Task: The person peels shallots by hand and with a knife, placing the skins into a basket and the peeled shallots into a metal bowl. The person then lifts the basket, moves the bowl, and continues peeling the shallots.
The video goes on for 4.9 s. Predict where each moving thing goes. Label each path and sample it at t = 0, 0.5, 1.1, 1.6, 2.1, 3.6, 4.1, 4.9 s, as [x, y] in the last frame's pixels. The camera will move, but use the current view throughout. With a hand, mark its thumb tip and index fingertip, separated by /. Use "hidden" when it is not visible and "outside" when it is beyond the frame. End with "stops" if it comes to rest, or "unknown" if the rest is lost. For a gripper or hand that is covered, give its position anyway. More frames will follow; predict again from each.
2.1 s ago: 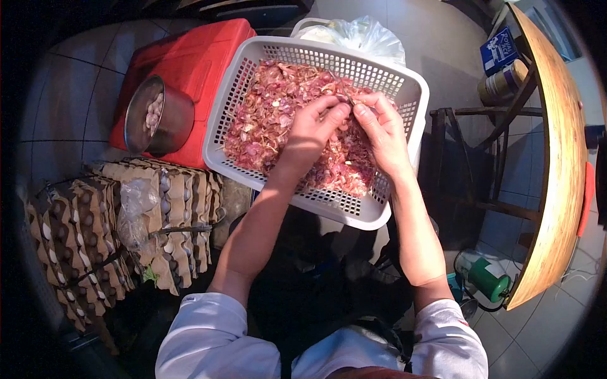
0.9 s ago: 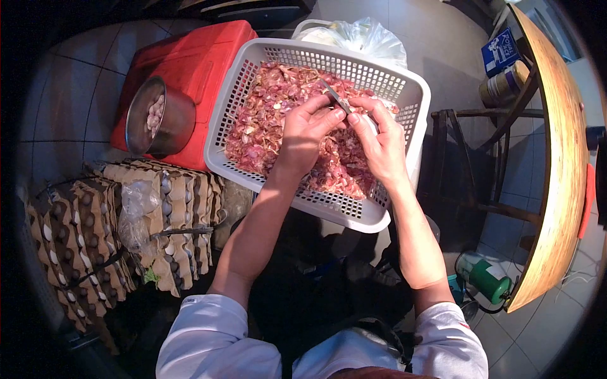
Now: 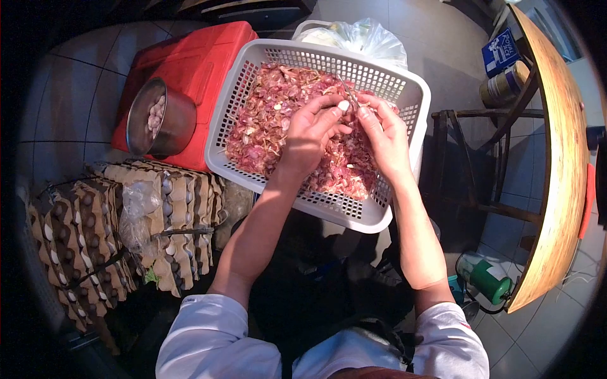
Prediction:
small paring knife: [353, 98] [362, 105] [364, 103] [362, 104] [359, 108] [370, 106] [359, 105] [344, 107]
small shallot: [343, 105] [353, 113] [355, 116] [350, 112] [342, 110] [342, 117] [347, 115] [339, 108]
left hand: [336, 109]/[344, 99] [346, 118]/[350, 107] [348, 119]/[355, 109] [340, 114]/[349, 105] [332, 112]/[343, 102] [335, 121]/[342, 106] [349, 126]/[351, 117] [343, 113]/[345, 107]
right hand: [358, 113]/[358, 101] [357, 117]/[359, 112] [358, 120]/[363, 111] [353, 119]/[362, 121] [356, 123]/[359, 118] [364, 120]/[367, 116] [355, 120]/[360, 106] [350, 121]/[356, 101]

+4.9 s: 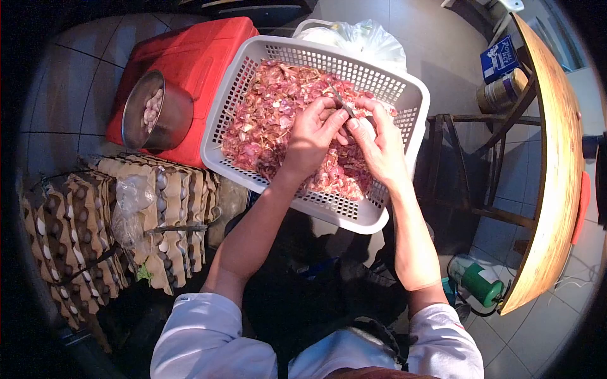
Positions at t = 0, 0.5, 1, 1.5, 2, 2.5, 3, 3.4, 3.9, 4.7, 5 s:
small paring knife: [346, 107] [347, 109] [358, 104] [348, 109] [347, 109] [360, 106] [340, 109] [340, 108] [359, 108] [350, 105] [359, 103]
small shallot: [340, 108] [342, 109] [348, 106] [343, 109] [342, 110] [350, 109] [335, 108] [336, 107] [353, 114] [346, 109] [350, 114]
left hand: [345, 113]/[347, 107] [342, 110]/[345, 105] [343, 111]/[345, 101] [344, 115]/[342, 104] [344, 115]/[345, 101] [347, 116]/[345, 103] [334, 110]/[341, 101] [331, 109]/[334, 104] [348, 118]/[348, 110] stops
right hand: [352, 121]/[359, 102] [353, 122]/[358, 105] [362, 117]/[361, 102] [354, 122]/[357, 102] [354, 123]/[357, 103] [364, 116]/[361, 105] [349, 128]/[353, 100] [350, 127]/[354, 100] [359, 120]/[360, 108] [354, 120]/[357, 105] [362, 117]/[361, 105]

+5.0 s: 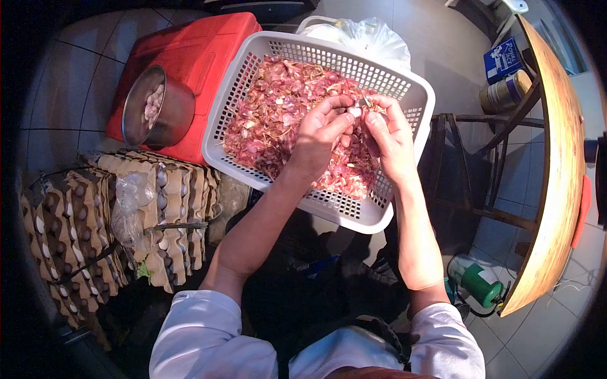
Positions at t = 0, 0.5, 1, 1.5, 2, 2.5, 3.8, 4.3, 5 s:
small paring knife: [365, 101] [347, 107] [359, 102] [366, 105] [465, 88] [425, 98] [426, 101] [425, 93] [389, 96]
left hand: [350, 114]/[352, 103] [348, 113]/[347, 102] [347, 111]/[351, 100] [349, 115]/[356, 105] [360, 110]/[363, 103] [365, 109]/[360, 105] [358, 144]/[359, 133] [356, 120]/[358, 108] [346, 109]/[353, 107]
right hand: [368, 115]/[366, 103] [356, 124]/[361, 98] [365, 117]/[363, 101] [370, 114]/[363, 101] [454, 109]/[455, 96] [429, 120]/[445, 97] [430, 124]/[435, 107] [428, 118]/[434, 102] [390, 114]/[394, 98]

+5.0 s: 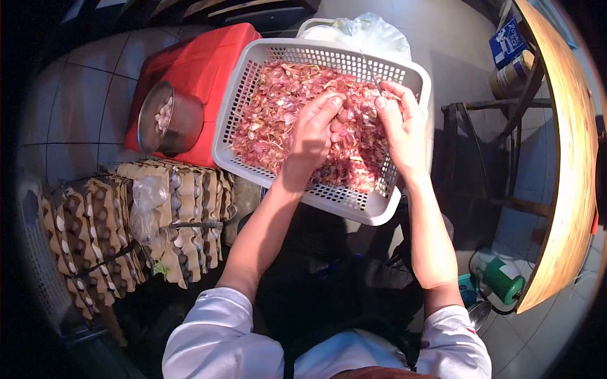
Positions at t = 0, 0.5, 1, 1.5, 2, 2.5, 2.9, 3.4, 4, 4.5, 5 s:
small paring knife: [377, 84] [373, 83] [369, 89] [365, 91] [355, 96] [374, 94] [353, 98] [342, 100] [356, 95] [345, 101] [349, 94]
small shallot: [338, 99] [336, 98] [330, 97] [342, 101] [349, 103] [356, 109] [344, 102] [339, 104] [353, 103] [340, 102] [348, 103]
left hand: [337, 102]/[345, 99] [340, 105]/[349, 102] [338, 103]/[338, 98] [341, 103]/[341, 98] [346, 107]/[346, 101] [354, 113]/[356, 99] [339, 102]/[343, 94] [336, 103]/[339, 98] [347, 106]/[348, 98] [338, 104]/[342, 93] [339, 105]/[342, 95]
right hand: [379, 101]/[383, 86] [375, 101]/[380, 88] [368, 102]/[373, 90] [365, 103]/[368, 90] [355, 110]/[363, 97] [367, 108]/[362, 105] [357, 111]/[361, 96] [350, 118]/[355, 100] [363, 107]/[360, 102] [353, 115]/[353, 99] [359, 111]/[358, 101]

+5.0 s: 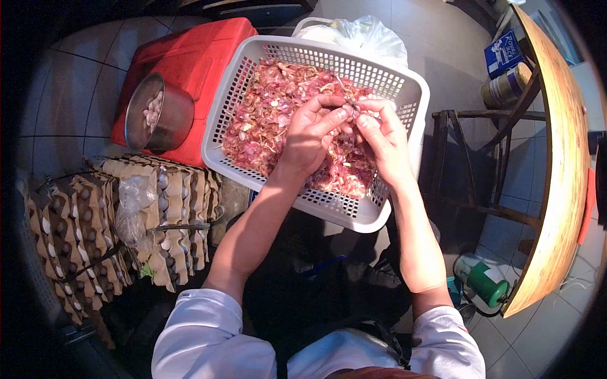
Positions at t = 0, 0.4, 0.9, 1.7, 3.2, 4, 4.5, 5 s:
small paring knife: [350, 100] [363, 102] [346, 109] [344, 107] [349, 102] [368, 100] [345, 106] [357, 101]
right hand: [360, 119]/[358, 108] [368, 114]/[365, 106] [354, 126]/[356, 108] [356, 125]/[356, 109] [359, 120]/[358, 107] [373, 113]/[369, 101] [356, 125]/[358, 103] [364, 116]/[359, 107]

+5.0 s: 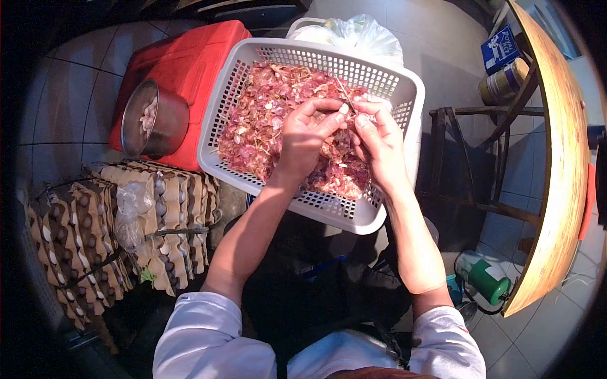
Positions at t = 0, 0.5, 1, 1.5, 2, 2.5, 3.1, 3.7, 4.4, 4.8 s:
small paring knife: [350, 102] [336, 106] [343, 105] [346, 104] [345, 104] [343, 107] [343, 107] [344, 106] [356, 100] [393, 77]
left hand: [338, 116]/[340, 105] [329, 111]/[333, 94] [336, 114]/[337, 100] [334, 112]/[338, 101] [328, 109]/[333, 97] [328, 110]/[333, 99] [332, 112]/[336, 100] [332, 111]/[338, 101] [329, 111]/[336, 99] [299, 100]/[301, 88]
right hand: [358, 118]/[352, 108] [348, 126]/[350, 106] [351, 122]/[352, 107] [355, 120]/[352, 107] [352, 121]/[353, 103] [354, 123]/[350, 109] [349, 125]/[349, 110] [354, 120]/[349, 109] [365, 113]/[358, 102] [392, 103]/[385, 90]

